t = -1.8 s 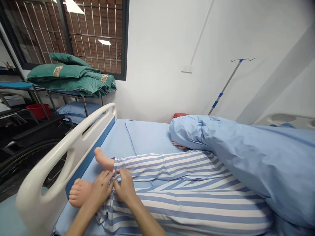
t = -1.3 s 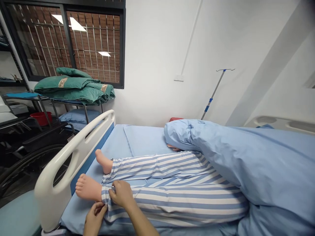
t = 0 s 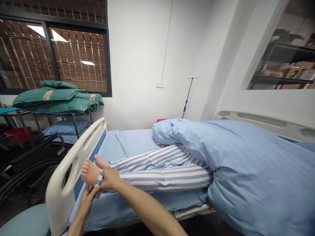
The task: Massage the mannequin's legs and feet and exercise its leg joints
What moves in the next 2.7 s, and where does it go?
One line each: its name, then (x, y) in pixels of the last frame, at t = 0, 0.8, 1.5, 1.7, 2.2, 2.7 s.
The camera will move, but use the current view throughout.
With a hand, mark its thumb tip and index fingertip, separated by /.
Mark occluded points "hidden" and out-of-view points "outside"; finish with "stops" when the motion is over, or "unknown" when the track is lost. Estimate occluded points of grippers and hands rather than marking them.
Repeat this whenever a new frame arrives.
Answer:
mannequin leg in striped pajamas: (150, 180) (167, 152) (152, 193) (153, 191) (170, 158) (169, 147)
right hand: (99, 193)/(103, 176) (127, 136)/(126, 129) (103, 206)/(106, 191) (103, 204)/(105, 189) (121, 144)/(122, 134) (139, 124)/(137, 118)

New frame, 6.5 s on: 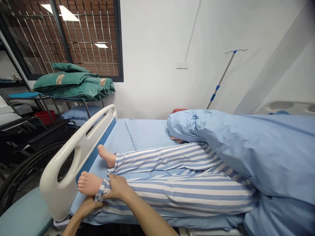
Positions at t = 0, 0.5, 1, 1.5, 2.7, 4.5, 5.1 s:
mannequin leg in striped pajamas: (170, 195) (170, 194) (178, 196) (178, 195) (167, 190) (171, 195) (171, 195)
right hand: (103, 200)/(109, 178) (123, 201)/(130, 184) (124, 201)/(130, 185) (123, 201)/(129, 186) (107, 172)/(111, 161) (106, 176)/(112, 165) (107, 177)/(112, 165)

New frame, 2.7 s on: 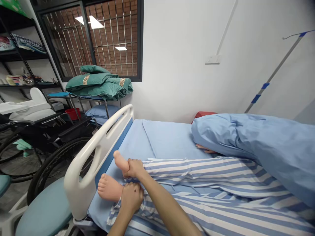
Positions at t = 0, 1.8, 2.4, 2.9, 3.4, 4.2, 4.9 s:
mannequin leg in striped pajamas: (197, 214) (203, 222) stops
mannequin leg in striped pajamas: (187, 172) (188, 173) (188, 173) (187, 173) (188, 172) (186, 171) (190, 151)
right hand: (124, 176)/(129, 165) (123, 180)/(130, 168) (124, 181)/(130, 168) (124, 182)/(130, 168) (127, 178)/(130, 165) (195, 197)/(197, 197) (195, 166)/(195, 164)

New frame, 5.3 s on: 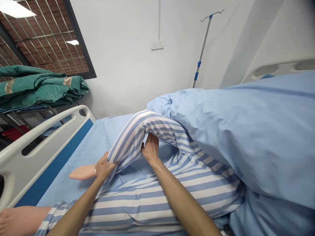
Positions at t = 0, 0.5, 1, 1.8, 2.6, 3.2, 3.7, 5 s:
mannequin leg in striped pajamas: (145, 123) (143, 127) (133, 148) (146, 123) (134, 142) (140, 128) (147, 118) (133, 149)
left hand: (116, 160)/(111, 156) (103, 162)/(100, 158) (71, 162)/(77, 154) (116, 159)/(111, 155) (76, 162)/(78, 153) (98, 163)/(95, 156) (118, 159)/(113, 154) (84, 170)/(84, 163)
right hand: (144, 143)/(148, 132) (144, 146)/(146, 137) (139, 165)/(141, 159) (144, 146)/(149, 133) (141, 158)/(143, 152) (144, 144)/(147, 136) (150, 140)/(154, 130) (143, 159)/(144, 156)

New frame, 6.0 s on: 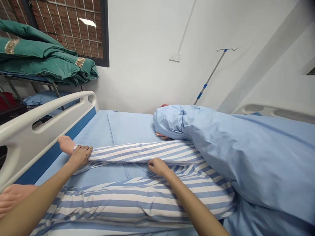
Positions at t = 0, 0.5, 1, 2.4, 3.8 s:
mannequin leg in striped pajamas: (140, 203) (141, 199) (139, 196) (160, 185) (157, 184)
left hand: (88, 157)/(92, 150) (86, 209)/(96, 185) (68, 208)/(85, 187) (112, 218)/(115, 190) (95, 211)/(104, 184)
right hand: (151, 167)/(148, 168) (168, 228)/(164, 229) outside/(155, 229) (203, 233)/(195, 215) outside/(204, 235)

